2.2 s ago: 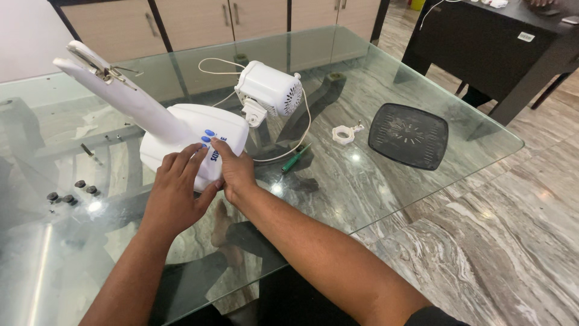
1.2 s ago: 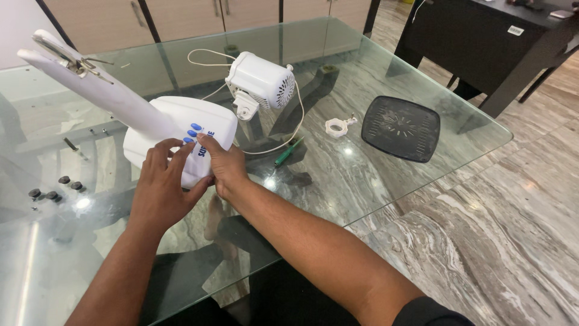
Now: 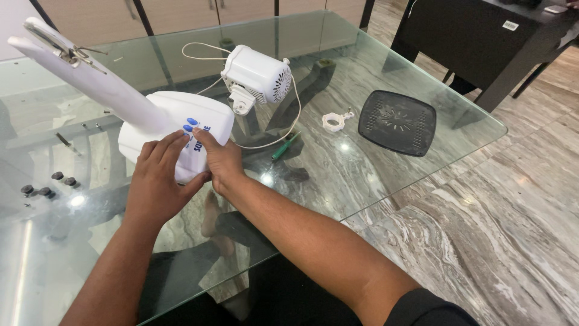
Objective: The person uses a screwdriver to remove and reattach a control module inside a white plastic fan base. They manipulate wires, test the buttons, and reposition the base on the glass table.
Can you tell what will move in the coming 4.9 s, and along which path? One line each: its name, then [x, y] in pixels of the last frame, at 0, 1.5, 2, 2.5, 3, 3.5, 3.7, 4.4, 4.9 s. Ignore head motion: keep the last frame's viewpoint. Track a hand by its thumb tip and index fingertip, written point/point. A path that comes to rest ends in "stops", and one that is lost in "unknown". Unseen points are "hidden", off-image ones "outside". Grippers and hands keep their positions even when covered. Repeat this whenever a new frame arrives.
white plastic fan base: [170, 125] [163, 110] [166, 116] [177, 120] [190, 113] [203, 106] [203, 106] [182, 74] [182, 68]
left hand: [207, 176]/[187, 135] [198, 179]/[178, 126] [194, 180]/[182, 125] [201, 178]/[176, 129] [188, 165]/[159, 133] [184, 161]/[155, 130] [185, 162]/[156, 130] [176, 157]/[155, 130] [159, 146]/[155, 129]
right hand: [198, 131]/[199, 129] [188, 130]/[189, 125] [192, 129]/[193, 127] [204, 126]/[205, 124] [217, 119]/[220, 118] [217, 118]/[223, 112] [211, 122]/[219, 110] [193, 122]/[199, 102] [195, 130]/[194, 101]

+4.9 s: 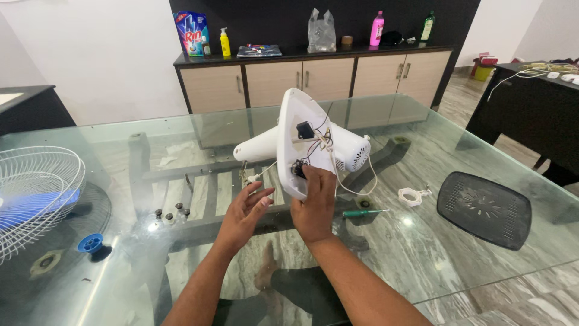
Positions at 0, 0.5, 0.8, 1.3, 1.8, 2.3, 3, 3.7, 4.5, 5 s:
white plastic fan base: [300, 143] [275, 159] [270, 161] [264, 166] [262, 166] [273, 173] stops
black switch module: [298, 169] [273, 187] [267, 191] [260, 197] [260, 195] [263, 204] stops
white power cord: [365, 194] [365, 194] [365, 194] [365, 194] [365, 194] [336, 213] stops
left hand: [265, 199]/[262, 184] [232, 185]/[248, 174] [241, 192]/[249, 179] [248, 206]/[247, 187] [248, 205]/[247, 185] [250, 210]/[252, 191] stops
right hand: [298, 191]/[305, 169] [281, 206]/[270, 184] [277, 208]/[265, 189] [274, 215]/[260, 190] [273, 221]/[258, 197] [264, 215]/[259, 192] [266, 211]/[256, 195] stops

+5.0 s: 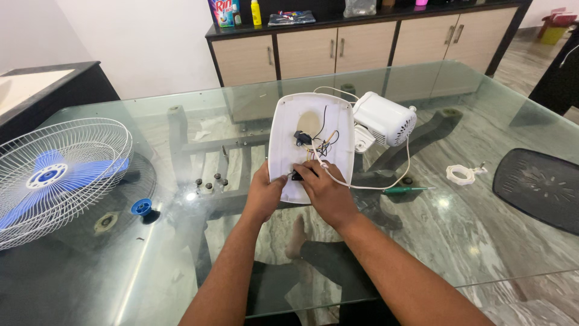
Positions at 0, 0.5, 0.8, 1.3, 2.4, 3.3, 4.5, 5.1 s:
white plastic fan base: [311, 147] [312, 148] [310, 148] [305, 149] stops
white power cord: [380, 188] [381, 190] [383, 188] [408, 183] [391, 189] [391, 193] [401, 194] [402, 189]
left hand: [285, 178]/[286, 162] [287, 180]/[286, 161] [289, 183]/[287, 164] [285, 182]/[283, 165] [282, 180]/[278, 172] [283, 187]/[285, 173] stops
right hand: [302, 183]/[296, 166] [305, 184]/[295, 166] [302, 186]/[296, 162] [341, 166]/[332, 163] [315, 177]/[316, 157] [312, 185]/[314, 164] [325, 177]/[327, 159] [327, 171]/[336, 166]

